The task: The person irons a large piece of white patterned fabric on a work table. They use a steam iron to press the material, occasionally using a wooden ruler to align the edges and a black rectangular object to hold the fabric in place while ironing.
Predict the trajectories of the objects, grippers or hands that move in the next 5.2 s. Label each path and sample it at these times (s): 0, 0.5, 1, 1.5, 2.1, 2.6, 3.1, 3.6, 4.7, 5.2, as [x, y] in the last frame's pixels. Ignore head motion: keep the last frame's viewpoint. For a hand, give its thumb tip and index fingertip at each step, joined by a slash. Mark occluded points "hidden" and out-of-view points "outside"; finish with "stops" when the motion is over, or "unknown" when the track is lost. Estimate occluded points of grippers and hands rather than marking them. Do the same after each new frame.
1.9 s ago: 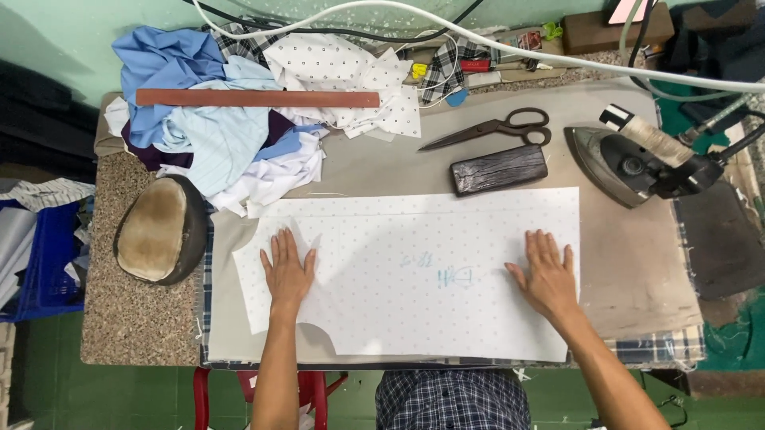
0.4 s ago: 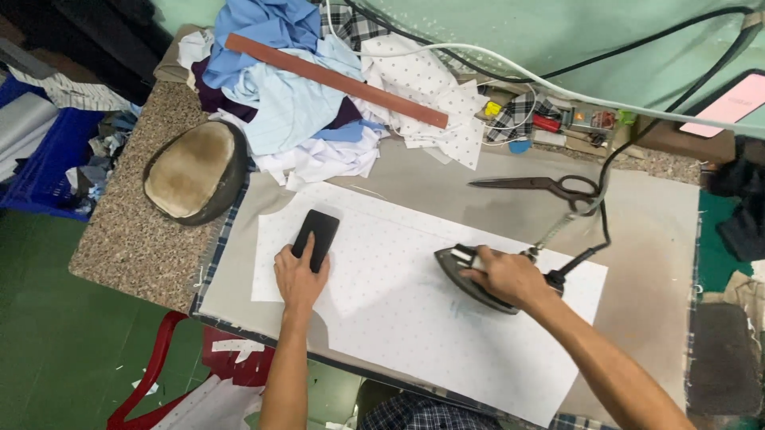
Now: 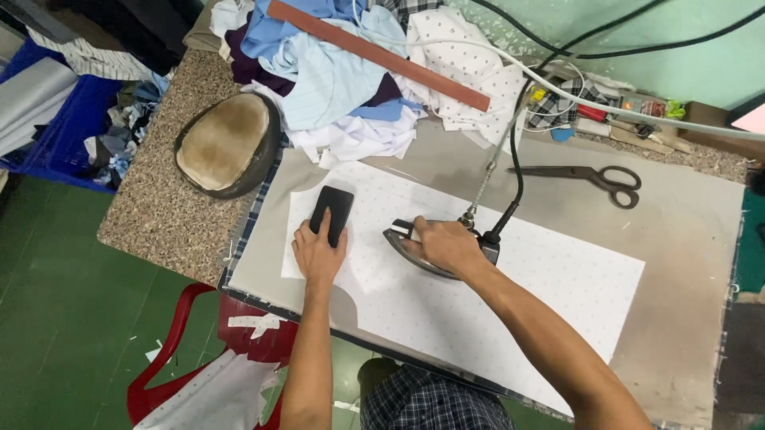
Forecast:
steam iron: [436, 248] [529, 272] [598, 315] [586, 321] [386, 304] [387, 315] [492, 349] [578, 333] [721, 310] [694, 295]
black rectangular block: [331, 215] [333, 216] [333, 214] [334, 216] [331, 215] [333, 217] [333, 217] [420, 259] [571, 216] [575, 218]
left hand: [344, 229]/[328, 211] [347, 231]/[331, 212] [348, 229]/[331, 211] [346, 234]/[332, 210] [328, 227]/[327, 212] [338, 232]/[329, 210] [344, 241]/[333, 213] [427, 284]/[434, 253] [579, 251]/[595, 224] outside/[438, 387]
right hand: [406, 245]/[424, 232] [506, 244]/[523, 249] [582, 307]/[607, 287] [572, 298]/[598, 295] [347, 317]/[367, 295] [344, 313]/[367, 302] [454, 316]/[473, 323] [566, 303]/[585, 313] [716, 267]/[729, 289] [698, 251]/[726, 275]

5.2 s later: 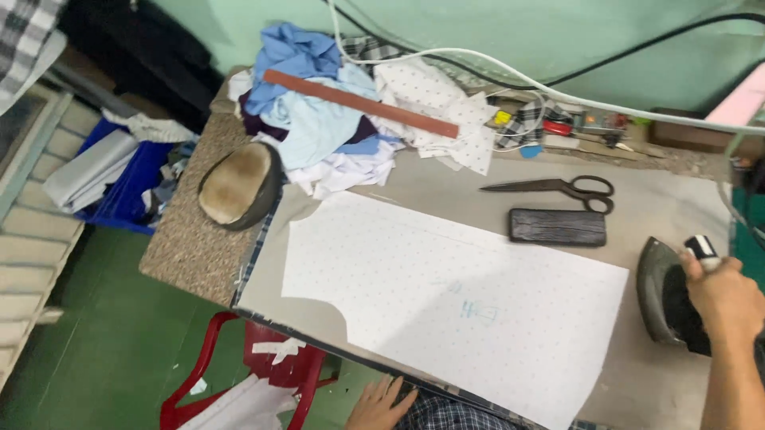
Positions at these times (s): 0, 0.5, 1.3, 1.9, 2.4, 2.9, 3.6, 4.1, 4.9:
steam iron: [687, 296] [656, 277] [689, 297] [689, 297] [693, 304] [586, 314] [284, 262] [334, 281] [596, 360]
large white patterned fabric panel: [454, 305] [454, 305] [438, 323] [433, 334] [422, 332] stops
left hand: outside/[419, 393] [346, 331]/[335, 304] [331, 343]/[317, 317] [325, 334]/[315, 307] [388, 391]/[387, 372] unknown
right hand: [685, 250]/[723, 274] [611, 289]/[640, 268] [516, 425]/[531, 384] [509, 400]/[516, 363] [694, 283]/[717, 287] [580, 295]/[605, 292] [263, 247]/[286, 232] [315, 262]/[337, 264] [573, 337]/[591, 341]

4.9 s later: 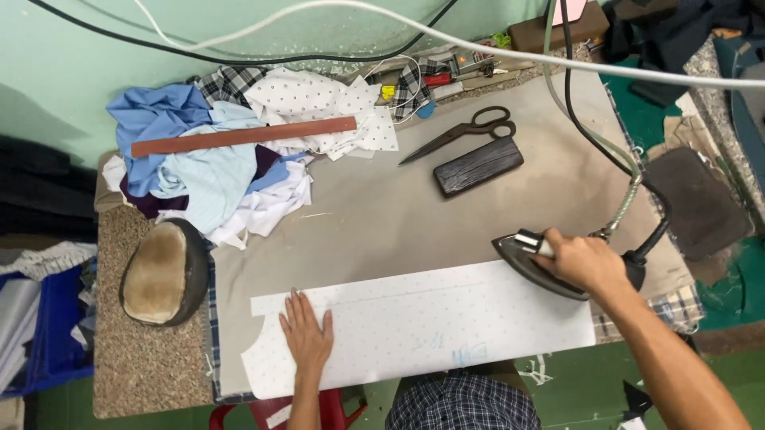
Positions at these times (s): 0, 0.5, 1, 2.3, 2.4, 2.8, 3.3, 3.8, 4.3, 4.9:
steam iron: [562, 265] [592, 199] [547, 207] [491, 197] [493, 198] [539, 200] [560, 195] [549, 201] [468, 202] [452, 192]
large white patterned fabric panel: [418, 325] [411, 322] [427, 319] [396, 328] [394, 329] [386, 326] [388, 330] [404, 327] [395, 322] [395, 322]
left hand: [327, 312]/[299, 293] [379, 363]/[342, 359] [356, 375]/[320, 377] [477, 296]/[467, 288] [495, 290]/[487, 283] [530, 293]/[506, 278] [545, 301]/[518, 283] [484, 306]/[458, 290] [345, 187]/[339, 184] [298, 130]/[299, 127]
right hand: [535, 256]/[551, 250] [574, 200]/[591, 181] [525, 212]/[539, 188] [469, 204]/[478, 186] [470, 203]/[478, 185] [513, 208]/[521, 188] [535, 202]/[542, 183] [522, 206]/[540, 187] [452, 205]/[464, 190] [440, 197]/[454, 182]

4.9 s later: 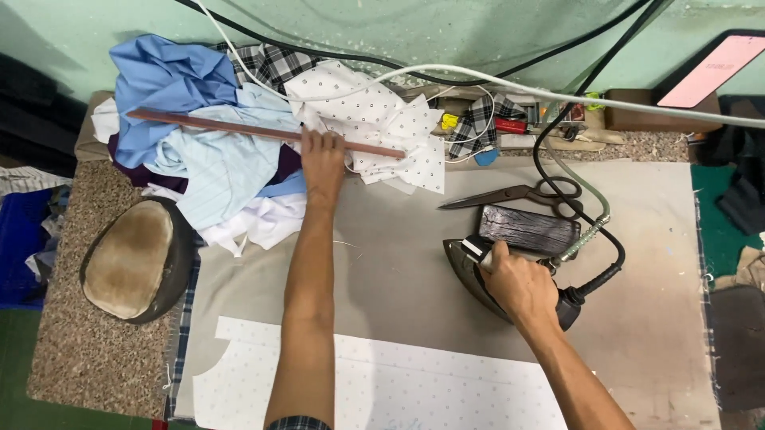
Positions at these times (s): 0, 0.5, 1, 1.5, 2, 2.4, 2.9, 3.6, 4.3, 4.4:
steam iron: [502, 279] [504, 277] [420, 298] [316, 282] [306, 279] [305, 279] [305, 279] [301, 281] [463, 304] [496, 310]
wooden ruler: [268, 133] [266, 409] outside outside outside outside outside outside [275, 386] [314, 350]
left hand: [336, 141]/[338, 138] [316, 362]/[321, 337] outside [205, 429]/[191, 426] [205, 408]/[198, 410] [219, 406]/[212, 407] [221, 403]/[214, 397] [222, 403]/[214, 394] [338, 327]/[342, 309] [369, 313]/[378, 292]
right hand: [483, 275]/[504, 262] [475, 267]/[506, 267] [379, 318]/[404, 294] [270, 305]/[284, 280] [260, 299]/[271, 277] [254, 300]/[269, 278] [256, 300]/[269, 279] [251, 304]/[265, 282] [443, 313]/[453, 297] [483, 318]/[494, 304]

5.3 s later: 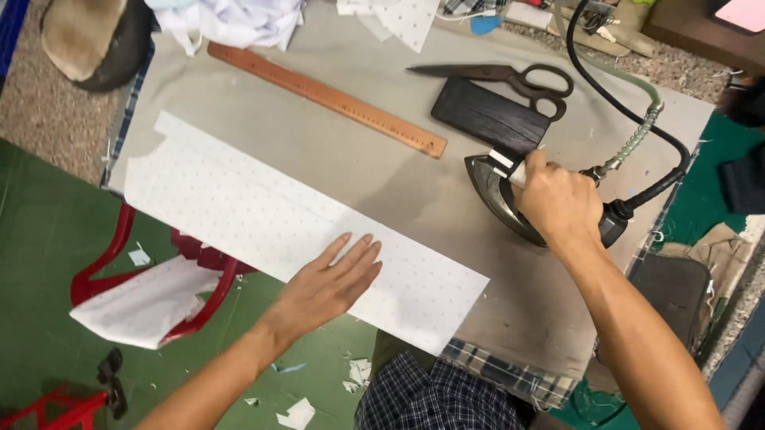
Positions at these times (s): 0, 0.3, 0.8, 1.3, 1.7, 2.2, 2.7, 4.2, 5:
steam iron: [538, 199] [539, 201] [544, 202] [544, 202] [544, 202] [542, 229] [561, 312] [553, 320] [545, 313]
large white patterned fabric panel: [299, 233] [299, 233] [299, 233] [297, 228] [296, 230] [289, 229] [286, 229] [287, 224] [284, 222]
left hand: [363, 275]/[378, 264] [408, 254]/[420, 241] [444, 272]/[448, 253] [452, 285]/[453, 264] [468, 317]/[461, 276] [472, 326]/[468, 279] [473, 324]/[469, 278] [473, 323]/[472, 278] [458, 313]/[455, 273]
right hand: [512, 189]/[541, 178] [504, 191]/[533, 174] [478, 281]/[481, 268] [476, 285]/[476, 286] [499, 269]/[497, 267] [518, 219]/[532, 211] [537, 325]/[561, 295] [523, 339]/[542, 302] [514, 330]/[535, 301]

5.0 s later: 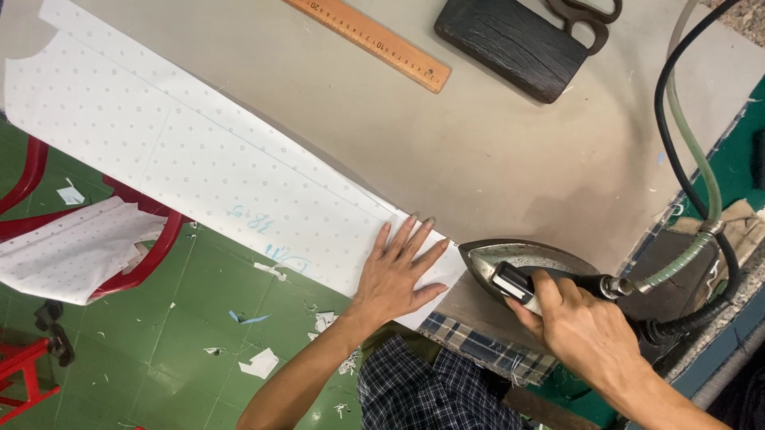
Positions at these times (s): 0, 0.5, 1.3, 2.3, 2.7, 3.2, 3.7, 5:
steam iron: [544, 287] [532, 277] [532, 274] [472, 234] [472, 233] [469, 225] [414, 195] [402, 199]
large white patterned fabric panel: [221, 161] [225, 168] [217, 174] [204, 178] [212, 182] [207, 178] [206, 176] [216, 181]
left hand: [448, 286]/[449, 239] [410, 253]/[406, 204] [393, 243]/[388, 199] [353, 216]/[343, 167] [325, 199]/[317, 160] [322, 195]/[315, 159] [320, 195]/[313, 158] [255, 163]/[252, 121]
right hand: [513, 308]/[542, 277] [502, 298]/[534, 277] [499, 297]/[532, 272] [430, 251]/[460, 220] [438, 252]/[458, 212] [428, 246]/[455, 208] [366, 210]/[400, 189] [416, 262]/[401, 218]

